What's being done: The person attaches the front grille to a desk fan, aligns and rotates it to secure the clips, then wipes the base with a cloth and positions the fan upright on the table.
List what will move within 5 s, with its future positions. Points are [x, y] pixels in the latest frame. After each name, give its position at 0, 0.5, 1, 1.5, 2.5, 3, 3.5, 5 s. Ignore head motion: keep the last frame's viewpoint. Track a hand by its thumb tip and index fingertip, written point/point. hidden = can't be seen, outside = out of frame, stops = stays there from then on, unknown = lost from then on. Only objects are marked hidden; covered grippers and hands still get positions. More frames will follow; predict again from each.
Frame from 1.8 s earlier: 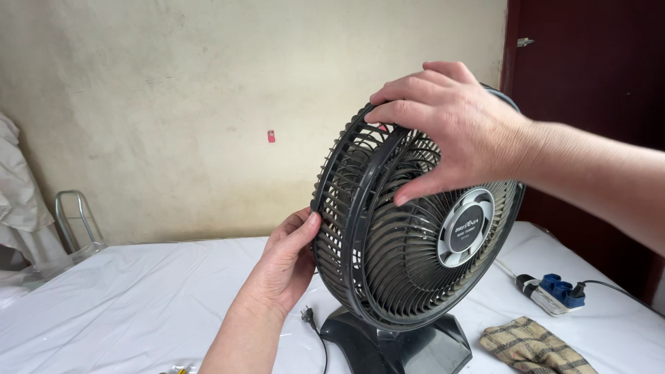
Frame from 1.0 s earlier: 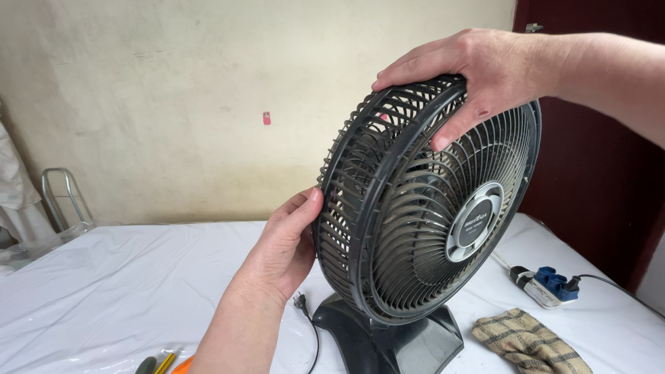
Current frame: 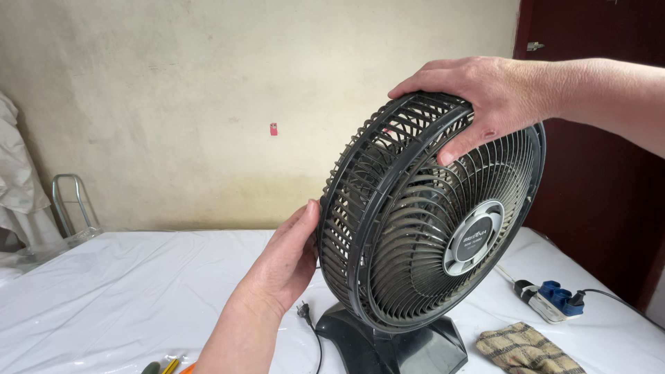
black desk fan: [407, 251] [400, 247] [403, 249] [421, 243] [448, 216] [466, 215] [452, 222] [415, 230]
round black front fan grille: [449, 216] [438, 220] [443, 221] [458, 213] [462, 202] [477, 209] [464, 221] [453, 206]
left hand: [314, 199]/[339, 203] [313, 196]/[335, 201] [315, 189]/[336, 193] [417, 200]/[358, 128] [384, 208]/[350, 128] [476, 77]/[462, 83] [457, 85]/[443, 96] [322, 215]/[309, 200]
right hand: [431, 173]/[386, 94] [433, 178]/[384, 98] [428, 179]/[386, 89] [470, 142]/[462, 68] [507, 143]/[504, 93] [546, 117]/[532, 89] [521, 158]/[519, 126] [456, 76]/[441, 73]

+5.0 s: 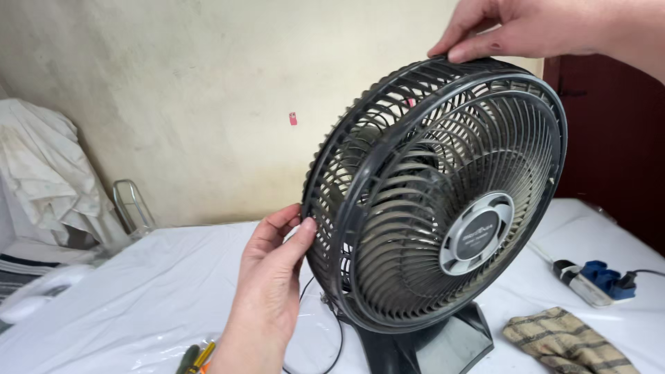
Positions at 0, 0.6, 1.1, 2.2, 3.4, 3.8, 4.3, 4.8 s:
black desk fan: [410, 234] [371, 246] [358, 246] [355, 247] [356, 250] [354, 250] [346, 248] [344, 257]
round black front fan grille: [452, 206] [412, 214] [397, 212] [397, 216] [399, 216] [396, 218] [392, 218] [386, 216]
left hand: [309, 225]/[300, 208] [296, 223]/[293, 217] [347, 259]/[277, 214] [332, 261]/[279, 211] [286, 210]/[315, 209] [281, 202]/[315, 209] [287, 203]/[321, 211] [278, 207]/[284, 192]
right hand: [447, 56]/[432, 53] [317, 162]/[305, 143] [351, 220]/[299, 155] [342, 217]/[299, 155] [344, 241]/[270, 192] [345, 242]/[282, 170] [348, 249]/[309, 171] [331, 256]/[291, 173]

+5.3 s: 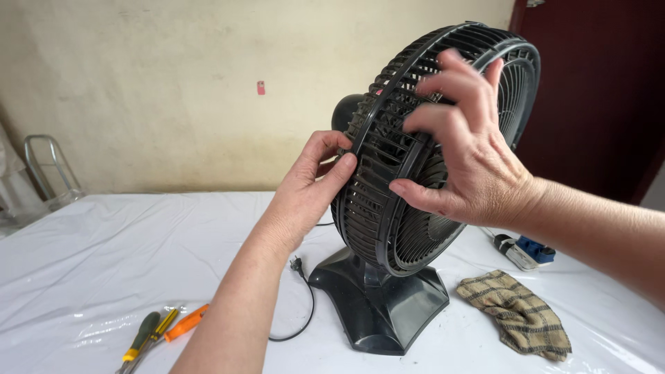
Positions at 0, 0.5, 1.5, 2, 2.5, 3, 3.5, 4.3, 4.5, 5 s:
black desk fan: [400, 192] [398, 187] [430, 189] [425, 180] [437, 180] [434, 182] [435, 183] [434, 185] [434, 184] [438, 180]
round black front fan grille: [457, 156] [457, 158] [499, 154] [489, 145] [498, 147] [513, 141] [525, 145] [540, 144] [527, 142] [522, 137]
left hand: [355, 156]/[354, 144] [373, 139]/[373, 153] [492, 97]/[441, 139] [463, 100]/[408, 117] [479, 97]/[432, 60] [473, 103]/[431, 63] [507, 85]/[485, 15] [483, 101]/[481, 32] stops
right hand: [389, 189]/[403, 117] [413, 173]/[507, 97] [512, 118]/[496, 84] [519, 119]/[505, 74] [528, 129]/[514, 79] [549, 123]/[527, 72] [564, 118]/[532, 75] [584, 117]/[531, 81] [566, 132]/[533, 78] [566, 126]/[530, 80]

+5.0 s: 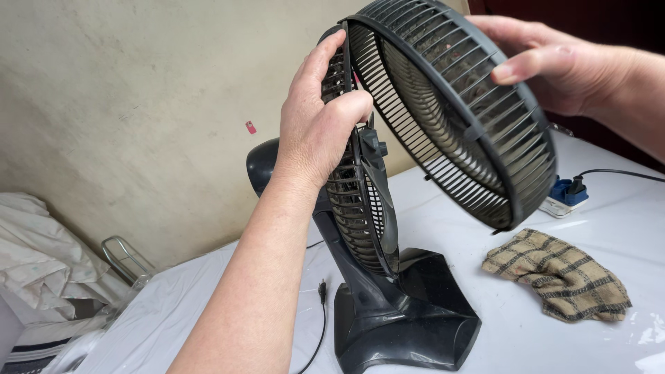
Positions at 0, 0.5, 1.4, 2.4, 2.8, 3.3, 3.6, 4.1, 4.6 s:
black desk fan: [359, 205] [360, 210] [357, 217] [354, 213] [348, 210] [351, 214] [351, 212] [347, 213] [344, 209]
round black front fan grille: [457, 109] [444, 125] [408, 143] [396, 144] [390, 142] [396, 146] [394, 144] [387, 146] [391, 142]
left hand: [361, 112]/[339, 37] [361, 116]/[343, 41] [361, 102]/[329, 47] [306, 91]/[293, 82] [302, 84]/[290, 77] [335, 98]/[298, 78] [333, 90]/[298, 78] [340, 101]/[294, 83] [327, 105]/[295, 83]
right hand: [488, 85]/[447, 40] [475, 121]/[441, 58] [426, 153]/[407, 81] [409, 124]/[399, 66] [392, 106]/[388, 58] [392, 103]/[386, 62] [393, 101]/[387, 62] [383, 99]/[385, 57] [376, 99]/[384, 60]

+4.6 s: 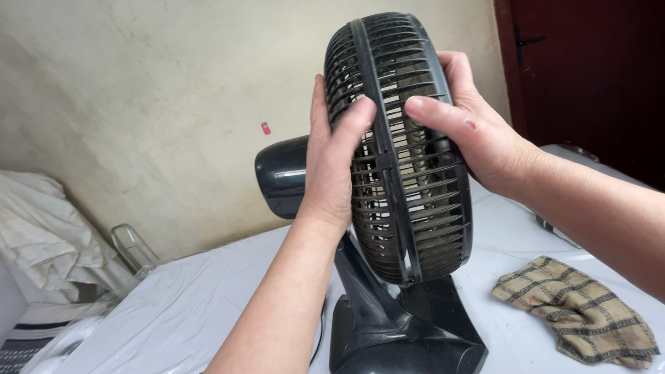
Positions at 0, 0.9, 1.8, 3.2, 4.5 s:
black desk fan: [366, 213] [365, 215] [366, 208] [335, 223] [316, 228]
round black front fan grille: [421, 148] [419, 148] [421, 152] [321, 213] [266, 222]
left hand: [361, 104]/[325, 80] [326, 101]/[322, 81] [411, 103]/[333, 87] [190, 252]/[180, 233] [169, 160]/[250, 173]
right hand: [412, 102]/[420, 63] [413, 95]/[421, 62] [468, 15]/[448, 27] [333, 93]/[344, 91] [265, 185]/[284, 138]

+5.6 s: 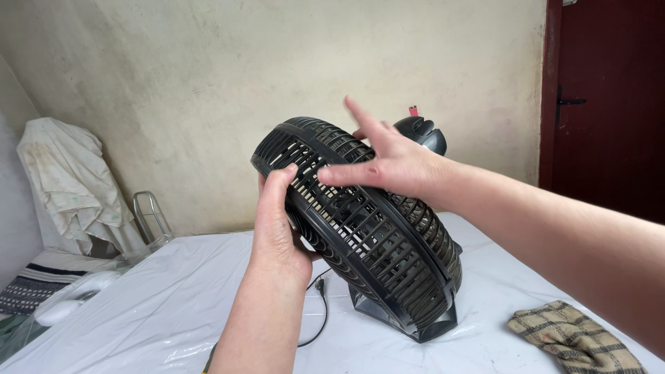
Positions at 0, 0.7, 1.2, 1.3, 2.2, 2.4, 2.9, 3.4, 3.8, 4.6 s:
black desk fan: [374, 234] [382, 225] [393, 216] [396, 223] [403, 199] [408, 198] [406, 194] [393, 191] stops
round black front fan grille: [341, 237] [343, 221] [353, 198] [356, 199] [359, 176] [363, 175] [358, 169] stops
left hand: [288, 162]/[289, 162] [302, 129]/[305, 128] [348, 121]/[300, 136] [356, 134]/[298, 152] [388, 182]/[316, 154] [399, 185]/[316, 154] [393, 177]/[317, 154] [391, 171]/[316, 152] [395, 171]/[317, 153] [397, 174]/[320, 142]
right hand: [317, 177]/[349, 101] [325, 147]/[337, 114] [410, 209]/[399, 146] [417, 237]/[411, 157] [391, 231]/[410, 159] [400, 228]/[411, 151] [392, 225]/[408, 152] [379, 211]/[402, 152] [384, 209]/[401, 151] [385, 193]/[393, 145]

